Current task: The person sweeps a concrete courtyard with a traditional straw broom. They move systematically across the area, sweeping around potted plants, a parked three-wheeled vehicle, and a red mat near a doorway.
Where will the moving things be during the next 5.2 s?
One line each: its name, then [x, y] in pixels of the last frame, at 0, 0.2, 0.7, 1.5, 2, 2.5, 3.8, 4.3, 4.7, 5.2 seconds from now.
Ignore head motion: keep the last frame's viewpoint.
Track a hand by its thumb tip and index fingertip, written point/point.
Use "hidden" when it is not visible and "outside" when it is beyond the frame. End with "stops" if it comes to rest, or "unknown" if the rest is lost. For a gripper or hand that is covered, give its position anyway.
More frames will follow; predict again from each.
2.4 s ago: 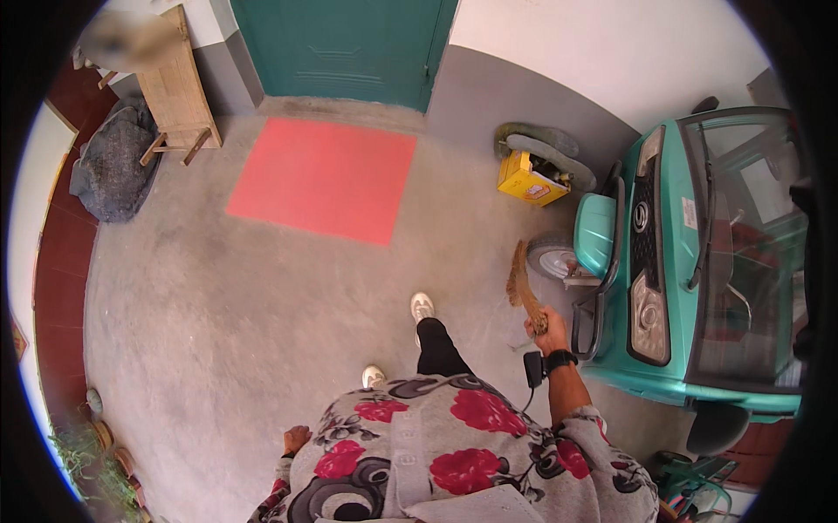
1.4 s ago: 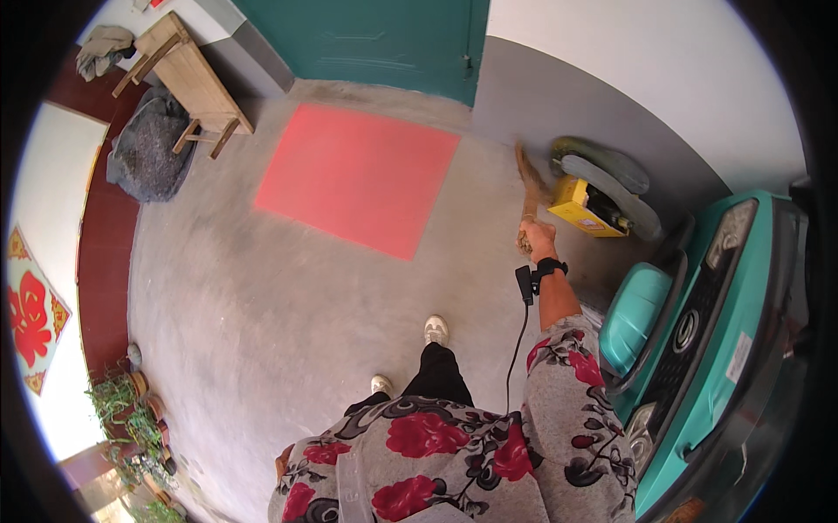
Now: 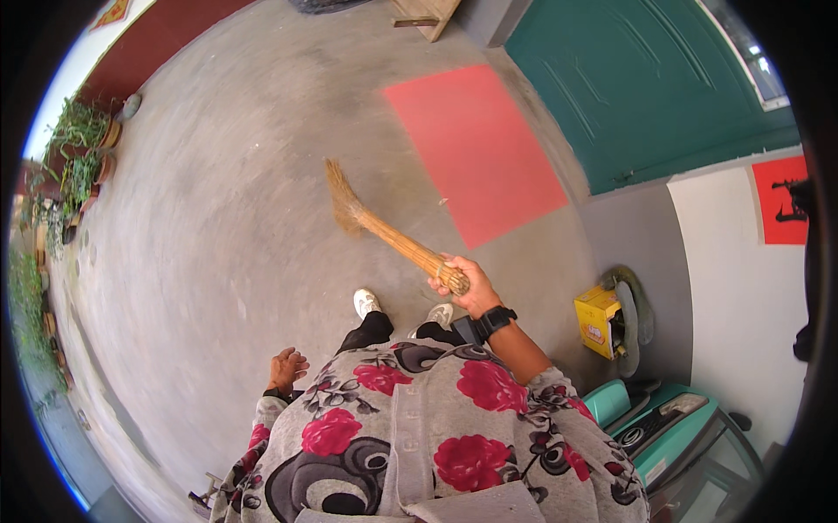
straw broom: [386, 233] [427, 241] [380, 232] [513, 232] [472, 188] [321, 137] [226, 202] [277, 168] [242, 188] [264, 145]
left hand: [297, 353]/[296, 347] [295, 356]/[295, 351] [287, 364]/[286, 358] [288, 363]/[282, 361] [271, 265]/[270, 250] [342, 155]/[356, 163] [251, 204]/[249, 208] [260, 186]/[275, 184] [230, 204]/[243, 202] [283, 168]/[293, 161]
right hand: [452, 260]/[442, 257] [470, 272]/[464, 268] [411, 249]/[410, 248] [533, 242]/[530, 245] [430, 189]/[428, 197] [352, 148]/[354, 152] [461, 194]/[466, 196] [462, 202]/[466, 202] [445, 197]/[451, 196] [301, 151]/[310, 160]

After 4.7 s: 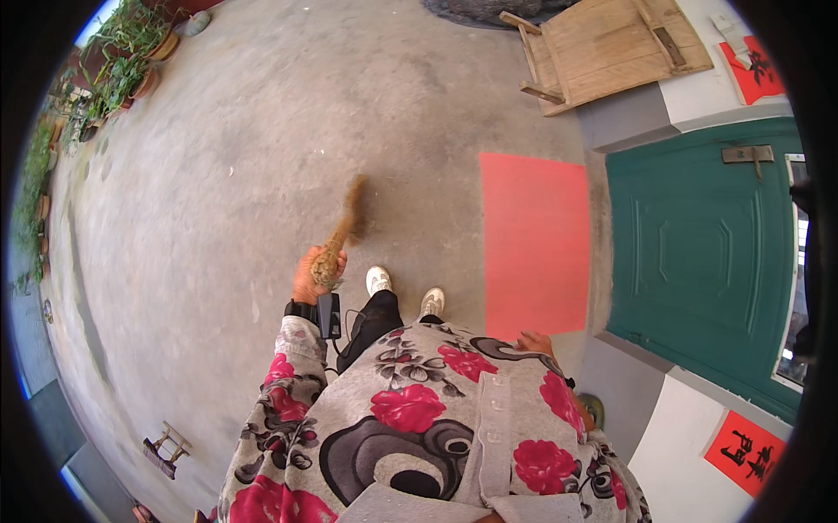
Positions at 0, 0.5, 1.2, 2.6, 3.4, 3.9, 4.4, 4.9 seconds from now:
straw broom: [342, 233] [396, 219] [450, 227] [590, 178] [535, 157] [551, 129] [441, 121] [500, 133]
left hand: [323, 247]/[336, 246] [413, 272]/[419, 256] [295, 376]/[292, 371] [323, 314]/[319, 311] [325, 341]/[319, 337] [361, 320]/[352, 315] [380, 331]/[374, 329] [401, 330]/[391, 330]
right hand: [521, 338]/[522, 330] [441, 267]/[436, 262] [445, 255]/[447, 247] [603, 208]/[603, 208] [532, 204]/[530, 195] [565, 154]/[563, 153] [494, 131]/[486, 131] [533, 135]/[531, 142]

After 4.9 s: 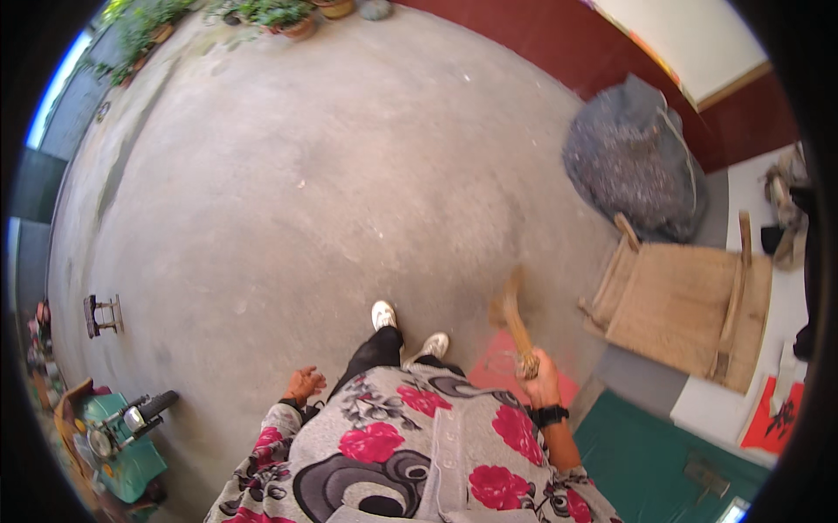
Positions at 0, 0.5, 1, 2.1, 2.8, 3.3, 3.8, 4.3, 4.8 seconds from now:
straw broom: [516, 324] [456, 267] [544, 297] [602, 294] [615, 273] [597, 234] [570, 241] [584, 262] [463, 207]
left hand: [319, 375]/[315, 366] [321, 369]/[317, 361] [321, 364]/[318, 356] [340, 316]/[337, 305] [321, 324]/[315, 313] [314, 351]/[308, 342] [344, 327]/[335, 314] [382, 337]/[371, 324] [506, 240]/[511, 252]
right hand: [537, 348]/[529, 351] [515, 304]/[506, 299] [569, 336]/[562, 333] [591, 321]/[590, 317] [594, 292]/[597, 289] [572, 238]/[572, 242] [591, 302]/[584, 290] [572, 277]/[572, 281] [532, 243]/[509, 237]

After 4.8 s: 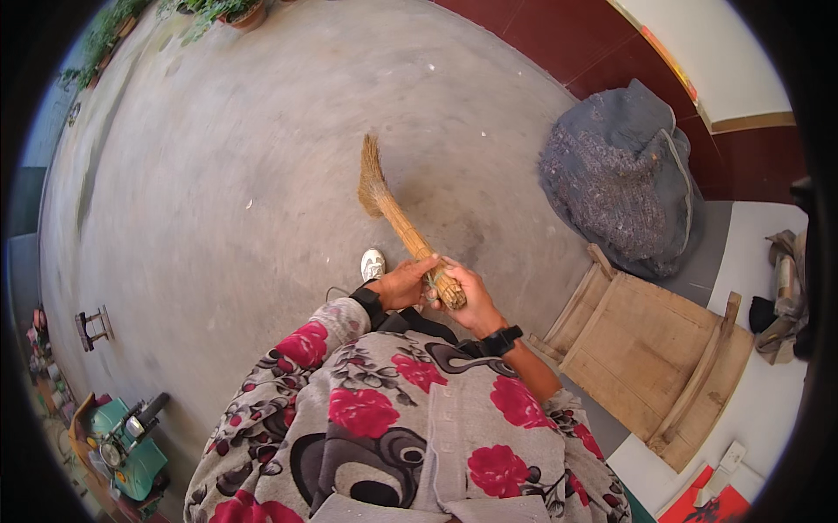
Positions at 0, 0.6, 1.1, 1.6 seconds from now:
straw broom: [399, 222] [391, 230] [270, 231] [299, 288]
left hand: [434, 260]/[440, 270] [364, 234]/[382, 238] [274, 276]/[277, 264] [272, 317]/[288, 315]
right hand: [455, 268]/[439, 256] [503, 319]/[503, 313] [495, 307]/[495, 300] [490, 296]/[490, 291]

